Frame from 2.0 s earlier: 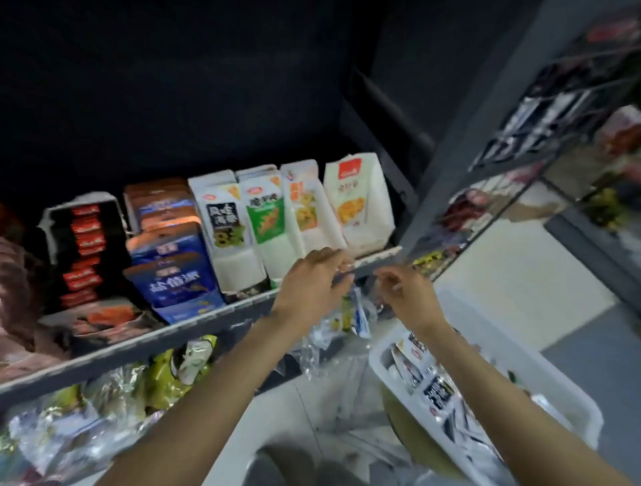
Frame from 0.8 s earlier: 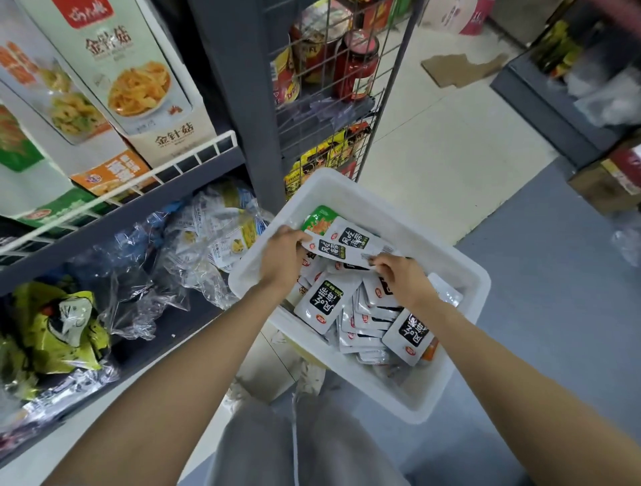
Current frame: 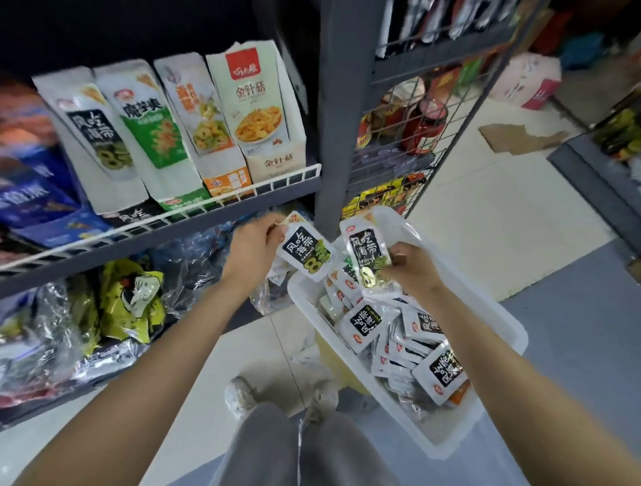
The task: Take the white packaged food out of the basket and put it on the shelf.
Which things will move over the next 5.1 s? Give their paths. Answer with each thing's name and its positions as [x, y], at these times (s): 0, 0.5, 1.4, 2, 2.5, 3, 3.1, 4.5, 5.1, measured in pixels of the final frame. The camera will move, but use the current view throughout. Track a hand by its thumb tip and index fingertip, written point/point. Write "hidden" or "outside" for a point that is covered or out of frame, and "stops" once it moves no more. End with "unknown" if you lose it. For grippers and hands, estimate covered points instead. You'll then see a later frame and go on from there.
white seaweed snack packet with black label: [306, 248] [171, 196] [80, 132] hidden hidden hidden hidden hidden hidden
white seaweed snack packet with black label: [367, 253] [239, 195] [108, 121] [74, 125] [92, 137] [102, 146] stops
white seaweed snack packet with black label: hidden hidden hidden hidden hidden hidden hidden [410, 297] [352, 238]
white seaweed snack packet with black label: [444, 371] hidden hidden hidden hidden hidden hidden [433, 356] [415, 282]
left hand: [281, 223]/[286, 221] [125, 159]/[135, 148] [60, 84]/[68, 81] [5, 81]/[16, 63] [24, 93]/[29, 74] [280, 209]/[292, 197] [325, 241]/[334, 233] [395, 279]/[402, 275] [344, 200]/[349, 200]
right hand: [382, 274]/[381, 260] [230, 187]/[231, 168] [98, 84]/[84, 71] [67, 95]/[57, 83] [101, 102]/[94, 89] [318, 229]/[313, 222] [360, 265]/[355, 255] [416, 386]/[448, 323] [418, 260]/[414, 273]

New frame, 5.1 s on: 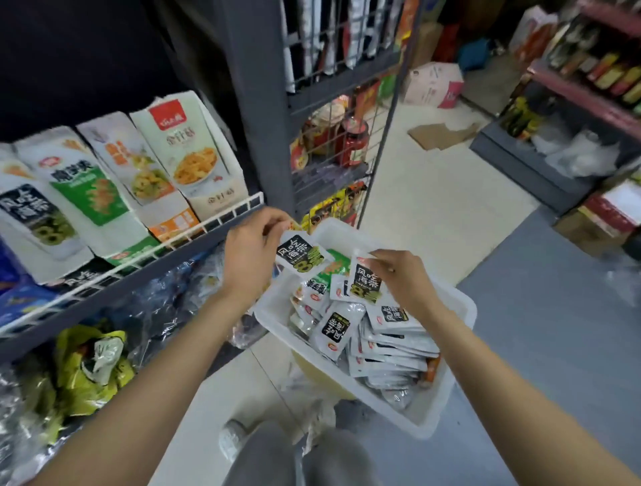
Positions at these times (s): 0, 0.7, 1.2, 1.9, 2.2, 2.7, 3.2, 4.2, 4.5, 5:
white seaweed snack packet with black label: [301, 253] outside outside [5, 219] hidden hidden hidden hidden hidden hidden
white seaweed snack packet with black label: [367, 281] [91, 199] [79, 192] [7, 179] [29, 206] [47, 223] stops
white seaweed snack packet with black label: hidden hidden hidden hidden hidden hidden hidden [354, 285] [321, 294] [264, 261]
white seaweed snack packet with black label: [394, 315] [394, 315] [394, 315] [394, 315] [394, 315] [394, 315] [394, 315] [399, 313] [393, 310] [345, 275]
left hand: [285, 221]/[290, 220] outside outside outside outside outside [265, 281]/[272, 271] [329, 284]/[331, 282] [297, 274]/[303, 272] [238, 241]/[245, 240]
right hand: [365, 260]/[364, 272] [46, 138]/[43, 148] [32, 133]/[20, 142] outside outside [2, 177]/[10, 168] [310, 288]/[317, 278] [374, 322]/[393, 323] [378, 317]/[385, 318] [360, 241]/[357, 241]

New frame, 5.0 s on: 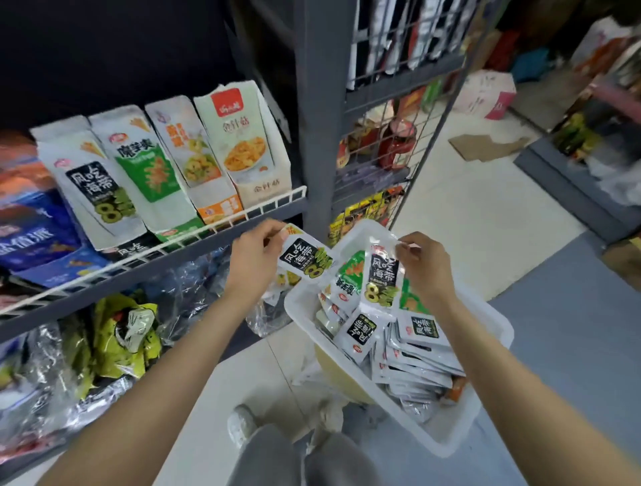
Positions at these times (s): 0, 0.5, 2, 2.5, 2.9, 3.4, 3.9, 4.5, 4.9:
white seaweed snack packet with black label: [303, 255] [56, 179] hidden hidden hidden hidden hidden hidden hidden
white seaweed snack packet with black label: [382, 279] [168, 183] [78, 191] [93, 198] [104, 204] stops
white seaweed snack packet with black label: [361, 331] [361, 331] [361, 331] [361, 331] [361, 331] [370, 326] [377, 302] [353, 291] [280, 249]
white seaweed snack packet with black label: [425, 328] [425, 328] [425, 328] [425, 328] [425, 328] [425, 328] [427, 325] [423, 319] [339, 261]
left hand: [281, 231]/[287, 232] outside [41, 174]/[43, 145] [76, 162]/[78, 138] [317, 275]/[323, 262] [362, 353]/[379, 306] [370, 316]/[372, 315] [334, 267]/[339, 269] [248, 211]/[254, 209]
right hand: [400, 246]/[397, 245] [196, 129]/[190, 141] [75, 150]/[77, 150] [147, 163]/[137, 154] [363, 289]/[359, 281] [405, 335]/[424, 316] [404, 339]/[420, 323] [410, 323]/[414, 336] [365, 234]/[355, 231]

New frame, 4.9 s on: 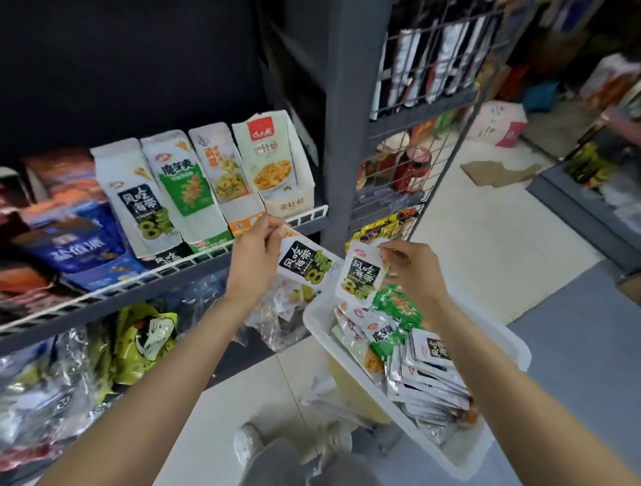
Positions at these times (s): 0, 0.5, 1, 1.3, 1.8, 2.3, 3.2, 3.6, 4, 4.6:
white seaweed snack packet with black label: [306, 262] [91, 179] [135, 208] [139, 210] hidden hidden hidden hidden hidden hidden
white seaweed snack packet with black label: [362, 275] [195, 203] [166, 180] [143, 175] [125, 212] hidden hidden hidden hidden hidden
white seaweed snack packet with black label: hidden hidden hidden hidden hidden hidden hidden hidden [437, 351] [407, 300]
white seaweed snack packet with black label: [436, 349] hidden hidden hidden hidden hidden [441, 349] [462, 352] [473, 346] [456, 334]
left hand: [278, 225]/[284, 224] [53, 122]/[70, 126] [132, 162]/[145, 161] [116, 181]/[122, 164] [99, 198]/[100, 174] [152, 188]/[159, 168] [379, 354]/[390, 320] [396, 343]/[399, 321] [415, 366]/[426, 345] [396, 276]/[393, 280]
right hand: [385, 251]/[375, 248] [204, 161]/[201, 161] [189, 137]/[173, 139] [164, 134]/[152, 133] [129, 172]/[127, 171] [197, 188]/[188, 183] [410, 354]/[434, 343] [448, 356]/[443, 365] [480, 350]/[470, 352] [472, 309]/[468, 316]

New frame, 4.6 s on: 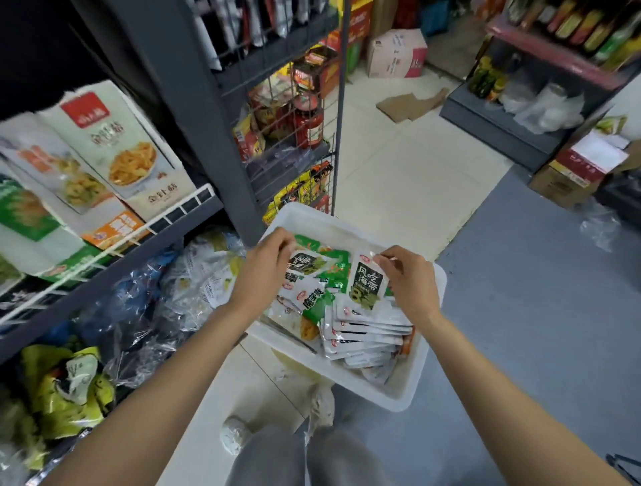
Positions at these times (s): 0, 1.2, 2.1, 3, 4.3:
white seaweed snack packet with black label: [309, 264] outside outside hidden hidden
white seaweed snack packet with black label: [367, 282] outside outside outside hidden
left hand: [293, 242]/[292, 246] outside outside [139, 245]/[153, 235] [332, 321]/[346, 294]
right hand: [377, 253]/[376, 260] outside outside [213, 249]/[206, 234] [390, 295]/[383, 303]

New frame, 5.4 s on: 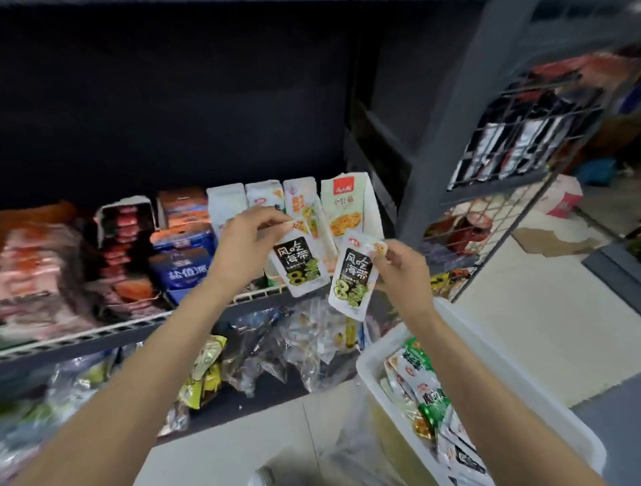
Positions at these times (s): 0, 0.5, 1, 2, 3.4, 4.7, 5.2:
white seaweed snack packet with black label: [298, 263] [229, 224] [236, 242] hidden hidden hidden hidden
white seaweed snack packet with black label: [355, 276] [282, 224] [277, 222] [235, 251] hidden [242, 265] [242, 265]
white seaweed snack packet with black label: hidden hidden hidden hidden hidden [434, 363] [275, 245]
white seaweed snack packet with black label: hidden hidden hidden hidden [478, 441] [490, 362] [337, 253]
left hand: [290, 223]/[295, 222] [223, 188]/[228, 189] [239, 203]/[243, 199] [213, 222]/[223, 207] [425, 413]/[445, 387] [428, 327]/[429, 329] [255, 196]/[261, 201]
right hand: [373, 250]/[368, 257] [298, 200]/[289, 200] [294, 197]/[288, 195] [243, 224]/[243, 212] [472, 450]/[481, 424] [519, 345]/[505, 343] [354, 230]/[344, 233]

